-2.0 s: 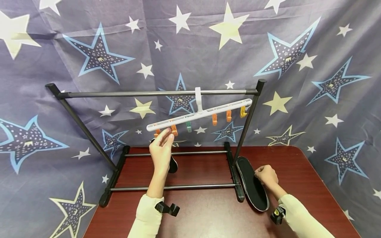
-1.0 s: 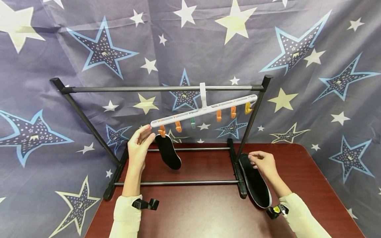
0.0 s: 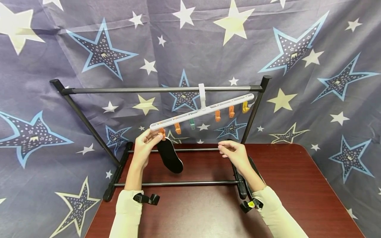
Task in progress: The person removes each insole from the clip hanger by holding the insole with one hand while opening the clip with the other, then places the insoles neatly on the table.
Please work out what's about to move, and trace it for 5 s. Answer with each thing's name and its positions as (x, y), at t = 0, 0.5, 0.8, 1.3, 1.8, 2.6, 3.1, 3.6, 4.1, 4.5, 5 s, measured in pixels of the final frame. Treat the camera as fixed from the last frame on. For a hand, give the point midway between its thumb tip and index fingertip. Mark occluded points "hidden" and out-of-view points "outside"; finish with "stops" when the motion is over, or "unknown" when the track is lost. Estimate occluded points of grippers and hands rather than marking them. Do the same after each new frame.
black insole: (170, 156) (170, 156) (170, 156) (170, 156) (175, 166) (177, 166) stops
right hand: (214, 145) (196, 150) (186, 154) (178, 158) (177, 159) stops

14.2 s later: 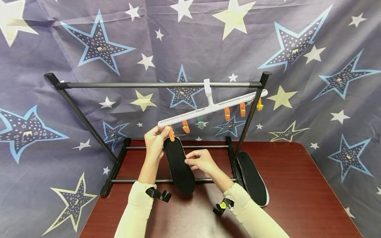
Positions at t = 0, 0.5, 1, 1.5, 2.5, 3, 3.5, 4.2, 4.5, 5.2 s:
black insole: (179, 165) (179, 165) (180, 165) (180, 166) (179, 166) (180, 167) (180, 167) (183, 167) (185, 167) (192, 162)
right hand: (180, 159) (180, 159) (181, 159) (180, 159) (180, 160) (180, 161) (181, 161) (183, 160) (186, 159) (193, 156)

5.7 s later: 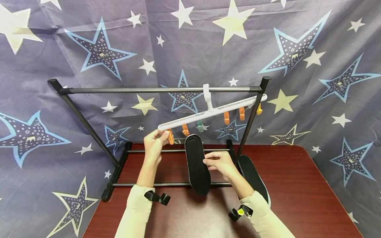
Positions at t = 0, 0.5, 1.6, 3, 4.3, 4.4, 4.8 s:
black insole: (198, 165) (202, 163) (216, 161) (243, 164) (258, 176) stops
right hand: (198, 159) (203, 157) (218, 156) (244, 158) (257, 169) stops

